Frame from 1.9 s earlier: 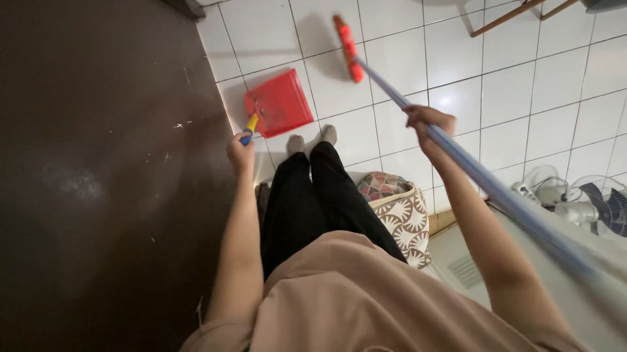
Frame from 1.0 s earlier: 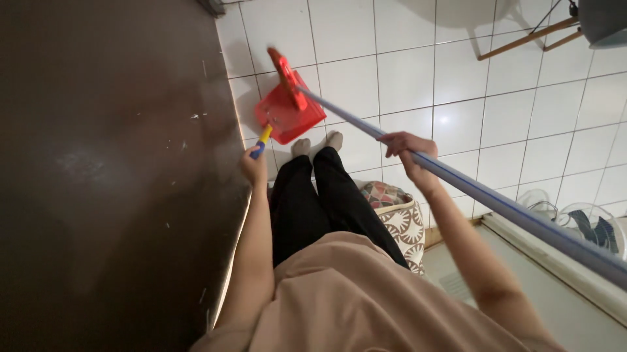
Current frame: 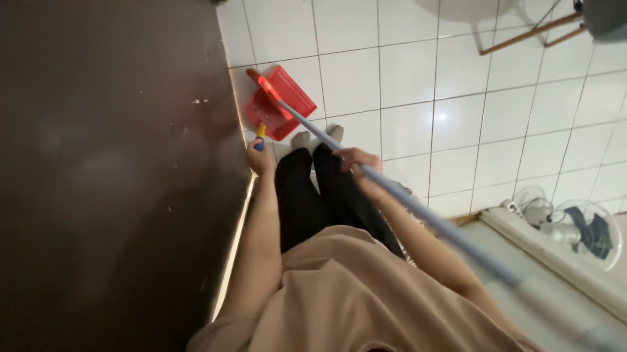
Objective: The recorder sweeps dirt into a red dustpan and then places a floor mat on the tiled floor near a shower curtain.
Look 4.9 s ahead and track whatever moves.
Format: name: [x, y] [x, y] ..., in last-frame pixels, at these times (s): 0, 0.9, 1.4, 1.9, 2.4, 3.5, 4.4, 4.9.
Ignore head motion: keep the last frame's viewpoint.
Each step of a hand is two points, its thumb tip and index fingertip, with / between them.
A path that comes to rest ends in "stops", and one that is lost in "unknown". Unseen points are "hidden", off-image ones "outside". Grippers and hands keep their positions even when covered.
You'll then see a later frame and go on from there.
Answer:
red dustpan with yellow and blue handle: [278, 108] [335, 87] [332, 87] [307, 113] [278, 125] [346, 94] outside outside
red broom with light blue handle: [359, 164] [461, 150] [422, 121] [444, 84] [360, 108] [570, 113] [541, 4] outside
left hand: [264, 143]/[260, 139] [312, 100]/[313, 93] [317, 102]/[317, 95] [273, 158]/[269, 154] [265, 166]/[261, 163] [304, 111]/[301, 106] [401, 12]/[397, 6] [392, 7]/[387, 4]
right hand: [352, 163]/[346, 171] [459, 136]/[451, 137] [419, 110]/[408, 112] [435, 80]/[422, 85] [347, 103]/[341, 101] [577, 108]/[566, 113] outside outside

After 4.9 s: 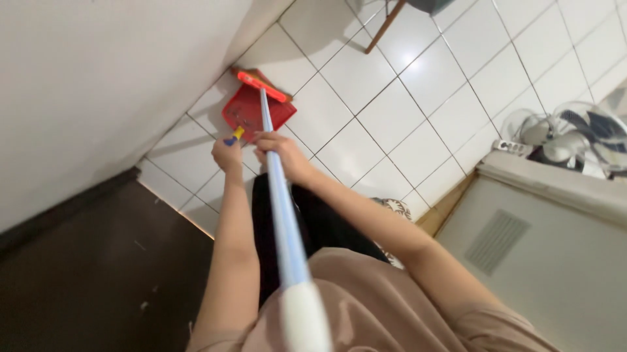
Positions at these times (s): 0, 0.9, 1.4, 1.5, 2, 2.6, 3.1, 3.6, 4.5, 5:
red dustpan with yellow and blue handle: [252, 112] [279, 108] [271, 115] [268, 115] [246, 131] [252, 132] [321, 130] [344, 134] [343, 112] [394, 89]
red broom with light blue handle: [271, 152] [387, 133] [355, 185] [383, 187] [346, 142] [377, 205] [467, 232] [429, 230] [503, 224] [531, 101]
left hand: [234, 138]/[229, 138] [256, 129]/[250, 124] [251, 133]/[247, 127] [241, 137]/[238, 131] [211, 162]/[206, 160] [213, 156]/[209, 150] [273, 137]/[274, 129] [310, 134]/[310, 128] [299, 114]/[301, 107] [359, 97]/[358, 90]
right hand: [259, 150]/[258, 148] [381, 124]/[381, 121] [344, 175]/[337, 172] [373, 175]/[366, 174] [338, 142]/[335, 140] [365, 196]/[359, 192] [468, 219]/[464, 216] [429, 219]/[425, 220] [505, 220]/[496, 218] [529, 86]/[531, 85]

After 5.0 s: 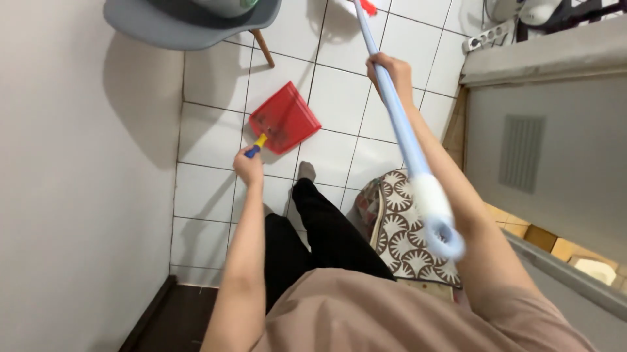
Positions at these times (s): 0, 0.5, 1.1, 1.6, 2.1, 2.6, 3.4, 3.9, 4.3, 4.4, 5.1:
red dustpan with yellow and blue handle: [283, 120] [294, 91] [292, 86] [308, 75] [333, 47] [338, 38] [336, 34] [336, 29] [336, 38] [337, 38] [306, 85]
red broom with light blue handle: [382, 76] [370, 94] [357, 100] [341, 64] [401, 62] [380, 39] [464, 31] outside [420, 65] [424, 72] [400, 106]
left hand: [256, 151]/[251, 146] [287, 124]/[280, 124] [283, 132]/[277, 131] [308, 119]/[302, 116] [334, 90]/[327, 89] [347, 80]/[338, 79] [346, 75]/[339, 76] [344, 85]/[336, 84] [341, 86]/[333, 84] [341, 86]/[333, 84] [289, 125]/[286, 126]
right hand: [369, 64]/[369, 63] [378, 78]/[364, 88] [407, 177]/[409, 162] [348, 71]/[341, 57] [418, 73]/[411, 61] [389, 46]/[376, 32] [520, 61]/[512, 46] outside [443, 93]/[440, 74] [450, 106]/[447, 87] [438, 148]/[436, 132]

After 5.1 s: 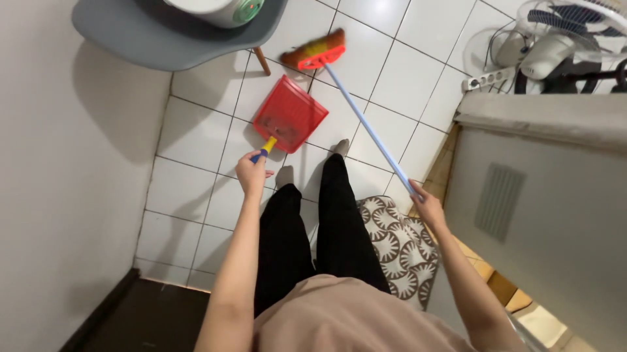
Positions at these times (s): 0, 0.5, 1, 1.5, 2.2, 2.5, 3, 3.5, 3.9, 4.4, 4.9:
red dustpan with yellow and blue handle: [288, 115] [276, 114] [276, 126] [274, 141] [253, 175] [235, 181] [186, 199] [190, 196] [185, 219] [205, 229] [206, 257]
red broom with light blue handle: [382, 147] [400, 105] [325, 202] [364, 204] [300, 257] [270, 241] [231, 238] [257, 293] [266, 305] outside outside
left hand: [264, 153]/[262, 152] [258, 152]/[254, 150] [270, 147]/[268, 146] [252, 179]/[248, 178] [237, 194]/[235, 192] [203, 220]/[203, 215] [165, 229]/[165, 225] [132, 236]/[136, 230] [145, 238]/[147, 228] [164, 243]/[168, 239] [183, 256]/[192, 249]
right hand: [412, 195]/[413, 179] [398, 108]/[405, 95] [339, 250]/[342, 229] [369, 233]/[374, 215] [315, 302]/[317, 280] [275, 262]/[278, 242] [241, 270]/[243, 250] [257, 343]/[266, 319] [259, 349]/[272, 328] outside outside/[263, 335]

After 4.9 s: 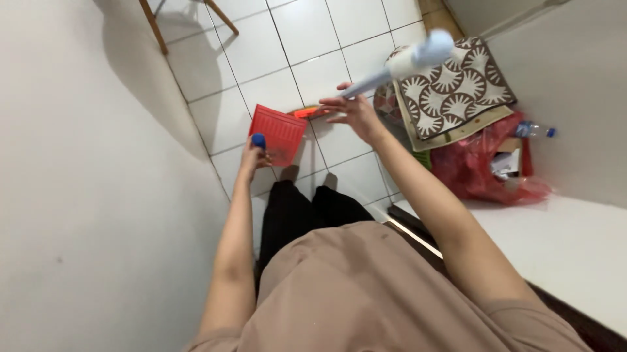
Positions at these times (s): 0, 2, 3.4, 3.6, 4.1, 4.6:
red dustpan with yellow and blue handle: [275, 137] hidden [564, 182] [577, 176] [593, 170] [594, 171]
red broom with light blue handle: [353, 91] [486, 215] [569, 168] [557, 157] [542, 159] [513, 144]
right hand: [344, 96]/[337, 88] [483, 217]/[495, 207] [556, 153]/[554, 156] [547, 144]/[549, 147] [533, 146]/[536, 149] [504, 146]/[506, 148]

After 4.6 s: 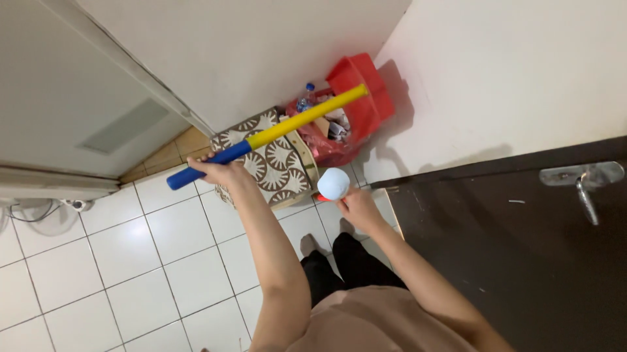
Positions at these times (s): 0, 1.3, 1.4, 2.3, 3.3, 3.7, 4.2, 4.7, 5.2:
red dustpan with yellow and blue handle: [359, 95] [387, 109] [390, 116] [325, 340] outside outside outside outside outside
red broom with light blue handle: [333, 188] [357, 207] [361, 211] [364, 262] outside outside outside outside outside
left hand: [187, 156]/[202, 161] [243, 165]/[239, 166] [256, 176]/[251, 174] outside outside outside outside outside outside
right hand: [335, 200]/[337, 195] [342, 209]/[343, 203] [349, 214]/[350, 208] [352, 289]/[352, 283] outside outside outside outside outside

